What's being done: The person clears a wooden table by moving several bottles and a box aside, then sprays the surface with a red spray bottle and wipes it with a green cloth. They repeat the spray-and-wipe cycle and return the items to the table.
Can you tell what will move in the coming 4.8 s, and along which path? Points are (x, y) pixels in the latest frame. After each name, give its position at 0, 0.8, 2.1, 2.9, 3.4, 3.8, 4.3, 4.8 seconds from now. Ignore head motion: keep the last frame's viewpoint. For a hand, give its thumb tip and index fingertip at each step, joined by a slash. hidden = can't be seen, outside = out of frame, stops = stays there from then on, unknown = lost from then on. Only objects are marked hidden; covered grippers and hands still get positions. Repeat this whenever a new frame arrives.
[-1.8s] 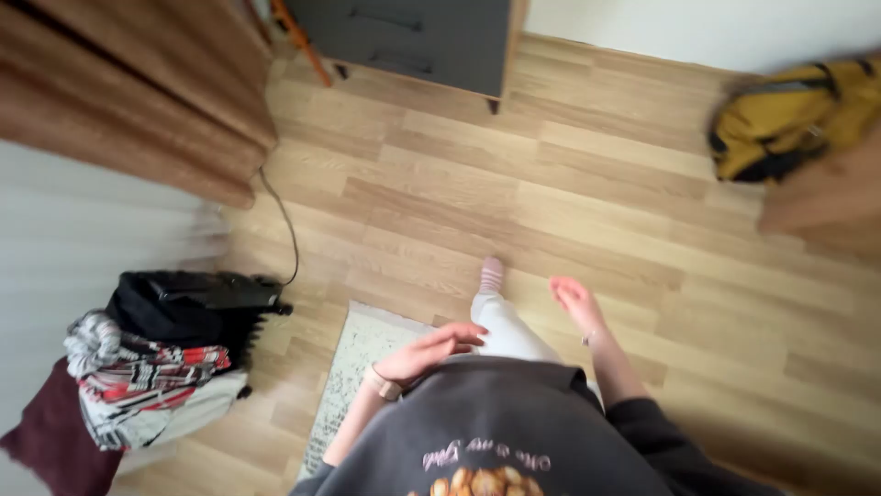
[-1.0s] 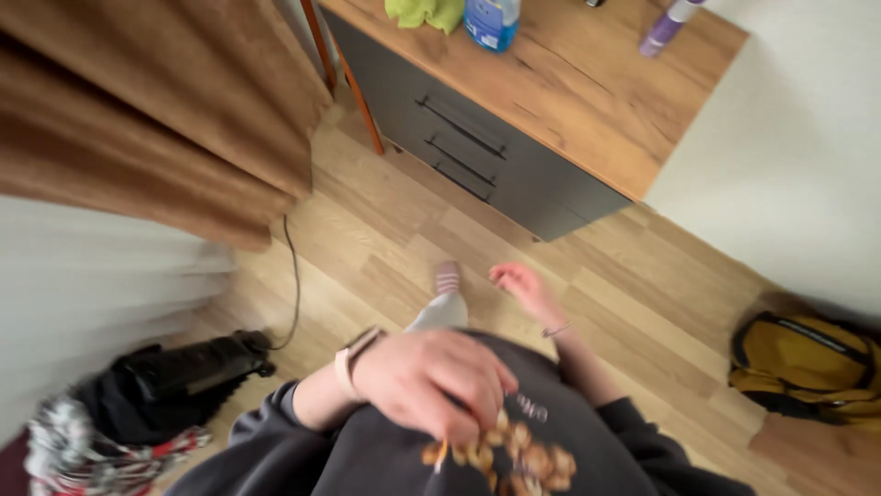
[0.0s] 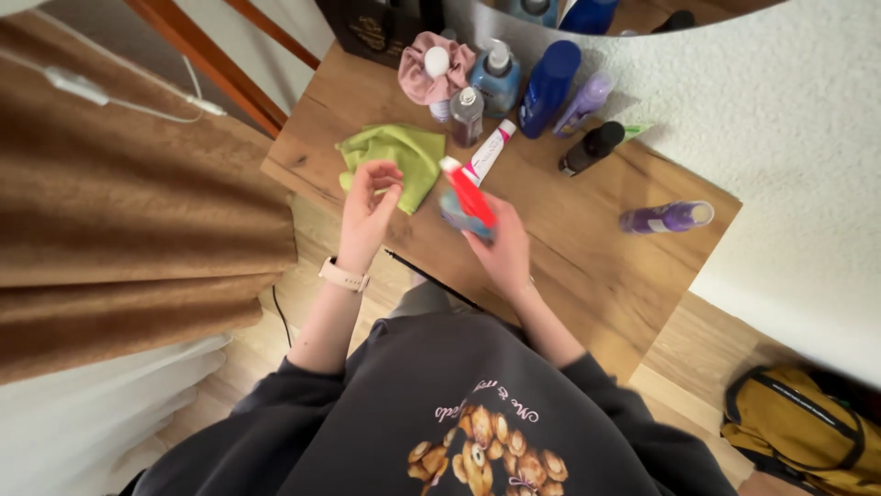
blue spray bottle with red trigger: (468, 207) (600, 212) stops
green cloth: (399, 158) (399, 158) (399, 158) (405, 205) (408, 185) stops
white-capped bottle with pink scrunchie: (435, 74) (456, 88) (302, 62) stops
light blue pump bottle: (497, 79) (497, 79) (497, 79) (345, 136) (360, 125) stops
dark blue bottle: (548, 88) (548, 88) (548, 88) (548, 88) (548, 88) (560, 99) (435, 87) (411, 67)
lilac deodorant can: (584, 105) (584, 105) (584, 105) (584, 105) (584, 105) (590, 106) (463, 86) (437, 62)
left hand: (397, 187)/(390, 166) (461, 121)/(451, 114) (351, 182)/(318, 150) (389, 240)/(395, 232) (484, 171)/(488, 112) (537, 140)/(551, 69) (445, 125)/(413, 70) (425, 158)/(393, 119)
right hand: (461, 231)/(483, 196) (507, 259)/(531, 238) (454, 111)/(504, 82) (336, 135)/(339, 106) (526, 64)/(620, 70) (527, 114)/(600, 112) (419, 106)/(477, 70) (404, 114)/(457, 55)

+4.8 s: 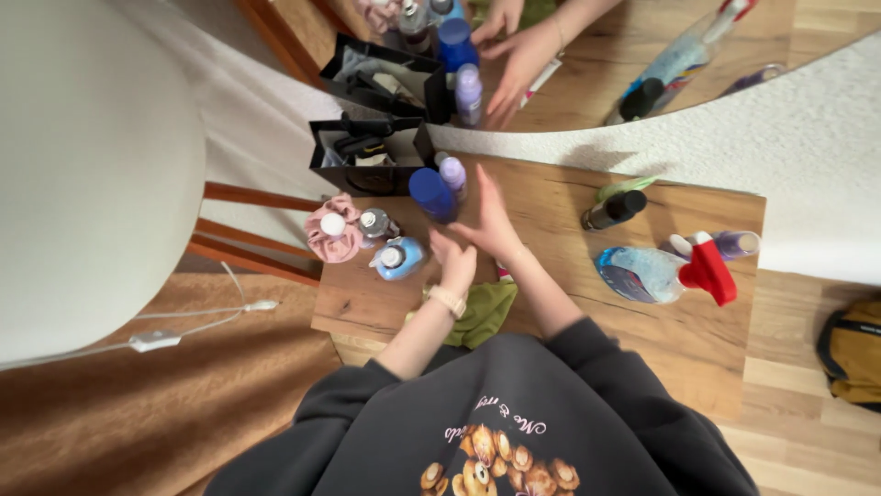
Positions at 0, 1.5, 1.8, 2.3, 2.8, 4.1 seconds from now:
green cloth: (480, 313) (516, 272) (569, 203) (569, 203) (569, 203) (410, 321)
purple spray can: (719, 245) (719, 245) (719, 245) (722, 212) (689, 186) (492, 271)
black spray can: (614, 209) (614, 209) (614, 209) (614, 209) (632, 166) (380, 303)
light green tube: (628, 186) (628, 186) (628, 186) (628, 186) (647, 152) (398, 286)
left hand: (473, 247)/(431, 225) (508, 227)/(532, 251) (582, 211)/(583, 164) (620, 212)/(629, 149) (637, 191)/(634, 146) (413, 299)/(388, 282)
right hand: (447, 226)/(476, 160) (663, 285)/(649, 275) (732, 280)/(736, 263) (682, 234)/(729, 198) (648, 200)/(666, 172) (474, 293)/(473, 265)

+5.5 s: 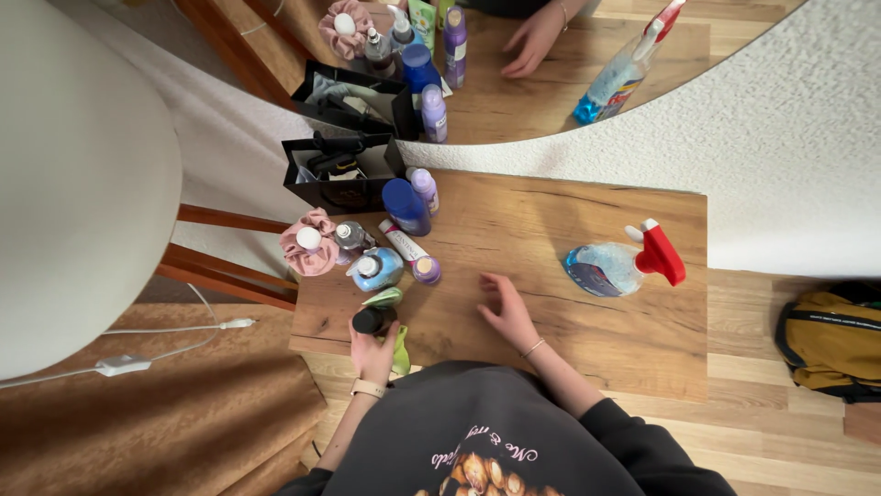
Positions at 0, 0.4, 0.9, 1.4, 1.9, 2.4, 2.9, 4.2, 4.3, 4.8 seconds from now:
blue spray bottle with red trigger: (619, 266) (619, 266) (600, 258) (589, 324) (552, 409) (555, 426) (564, 465) (638, 384) (637, 373) (598, 347)
green cloth: (401, 353) (378, 389) (397, 400) (417, 411) (477, 408) (458, 451) (461, 477) (497, 406) (496, 408) (478, 408)
left hand: (399, 323)/(366, 304) (363, 365)/(341, 357) (418, 396)/(419, 399) (438, 381)/(436, 382) (499, 444)/(509, 386) (502, 457)/(513, 412) (487, 452)/(499, 435) (502, 421)/(501, 382) (501, 422)/(500, 383) (488, 417)/(480, 382)
right hand: (480, 309)/(483, 275) (536, 324)/(537, 305) (592, 266)/(615, 227) (592, 333)/(591, 313) (579, 425)/(574, 428) (613, 451)/(602, 406) (614, 461)/(591, 424) (685, 329)/(688, 325) (680, 317)/(676, 319) (590, 292)/(589, 305)

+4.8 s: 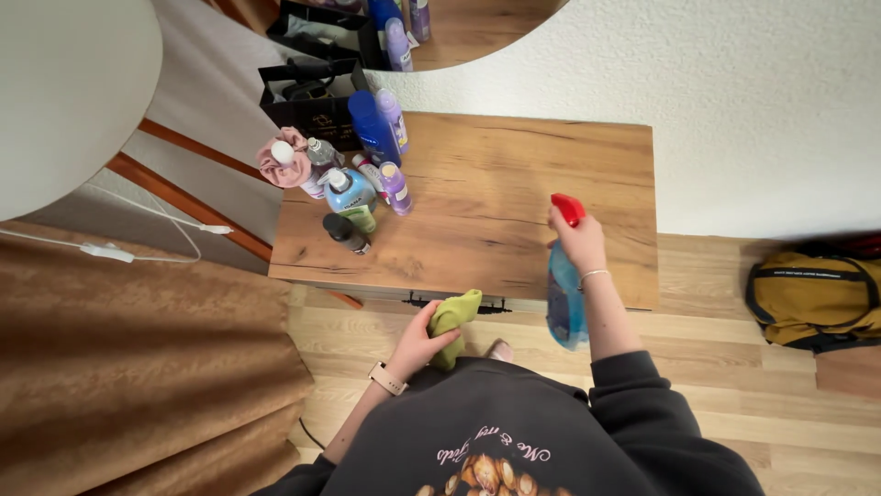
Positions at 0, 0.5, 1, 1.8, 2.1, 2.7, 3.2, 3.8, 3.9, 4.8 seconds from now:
blue spray bottle with red trigger: (566, 278) (612, 303) (544, 331) (577, 346) (512, 320) (447, 325) (457, 293) (486, 275) (486, 273) (479, 276)
green cloth: (452, 324) (454, 323) (468, 323) (541, 214) (541, 214) (542, 286) (488, 260) (509, 238) (543, 261) (638, 193)
left hand: (461, 332)/(454, 304) (464, 333)/(459, 306) (465, 323)/(462, 314) (554, 322)/(540, 248) (521, 345)/(514, 304) (464, 344)/(448, 297) (480, 316)/(485, 272) (504, 274)/(495, 252) (503, 273)/(494, 251) (502, 287)/(499, 263)
right hand: (549, 209)/(550, 226) (625, 230)/(619, 240) (507, 276)/(520, 297) (588, 306)/(586, 288) (508, 329)/(495, 267) (510, 304)/(510, 279) (470, 275)/(461, 257) (489, 253)/(478, 239) (526, 282)/(517, 269) (615, 189)/(639, 170)

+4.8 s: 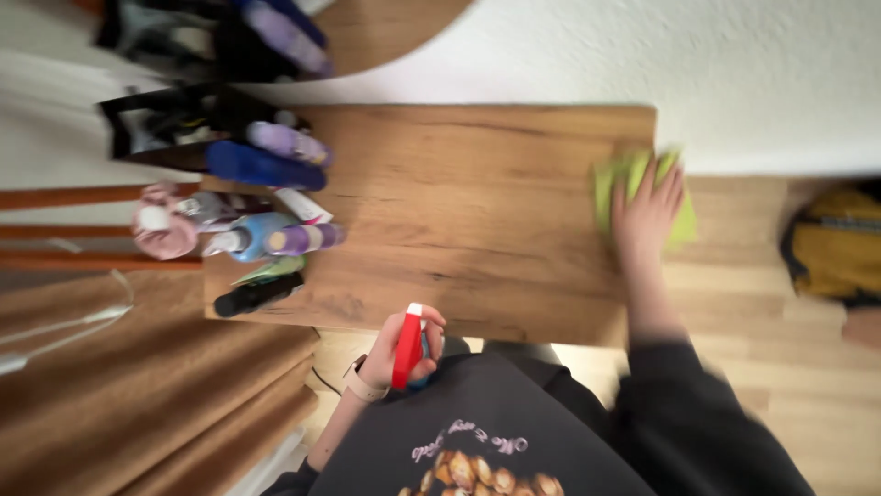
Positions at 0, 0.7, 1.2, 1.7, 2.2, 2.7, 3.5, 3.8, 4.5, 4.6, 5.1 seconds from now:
blue spray bottle with red trigger: (413, 353) (416, 339) (418, 328) (417, 325) (411, 345) (388, 366) (356, 369) (360, 368) (438, 376) (440, 375) (427, 393)
green cloth: (643, 200) (617, 168) (625, 160) (592, 301) (505, 209) (606, 166) (426, 162) (441, 232) (531, 195) (608, 174) (601, 207)
left hand: (439, 371)/(443, 327) (438, 359)/(447, 321) (442, 351)/(448, 314) (440, 350)/(448, 313) (433, 360)/(440, 326) (409, 389)/(414, 353) (375, 387)/(373, 361) (389, 386)/(383, 359) (467, 401)/(458, 372) (468, 398)/(461, 371) (454, 420)/(454, 388)
right hand: (617, 182)/(652, 158) (594, 138)/(643, 128) (604, 151)/(638, 121) (569, 306)/(607, 282) (484, 209)/(488, 172) (594, 136)/(641, 124) (384, 166)/(405, 126) (418, 252)/(414, 212) (501, 187)/(532, 152) (578, 146)/(624, 129) (596, 197)/(627, 196)

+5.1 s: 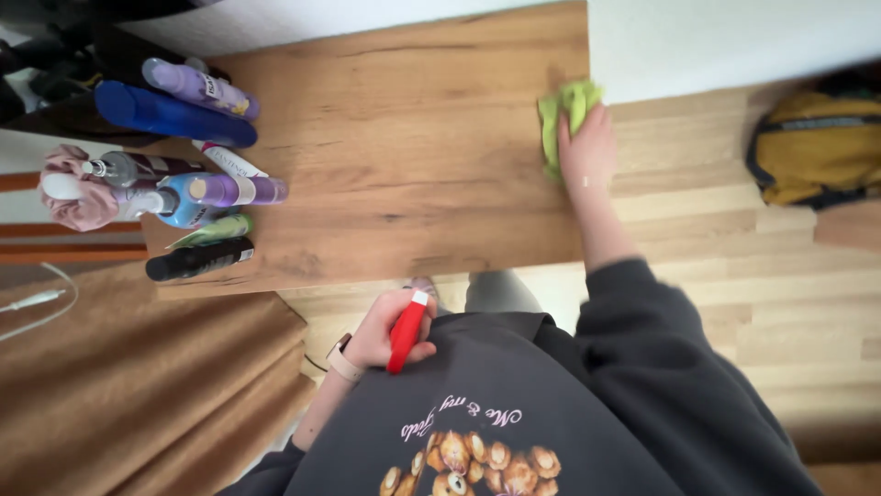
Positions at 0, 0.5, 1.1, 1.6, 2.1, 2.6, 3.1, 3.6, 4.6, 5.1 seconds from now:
blue spray bottle with red trigger: (409, 331) (364, 350) (331, 372) (353, 358) (355, 362) (352, 360) (358, 356) (359, 323) (375, 296) (375, 299)
green cloth: (567, 121) (443, 214) (461, 144) (638, 248) (510, 260) (644, 251) (457, 247) (446, 154) (604, 44) (602, 60)
left hand: (440, 352)/(436, 322) (395, 351)/(383, 329) (354, 363)/(345, 343) (385, 364)/(375, 333) (388, 367)/(377, 341) (383, 365)/(374, 343) (389, 367)/(379, 340) (392, 329)/(383, 306) (412, 299)/(408, 273) (407, 313)/(403, 293)
right hand: (562, 114)/(594, 107) (410, 230)/(411, 195) (445, 151)/(453, 118) (645, 235)/(650, 247) (513, 275)/(502, 255) (653, 234)/(678, 232) (430, 263)/(423, 251) (423, 154)/(416, 133) (575, 36)/outside (561, 53)/(593, 13)

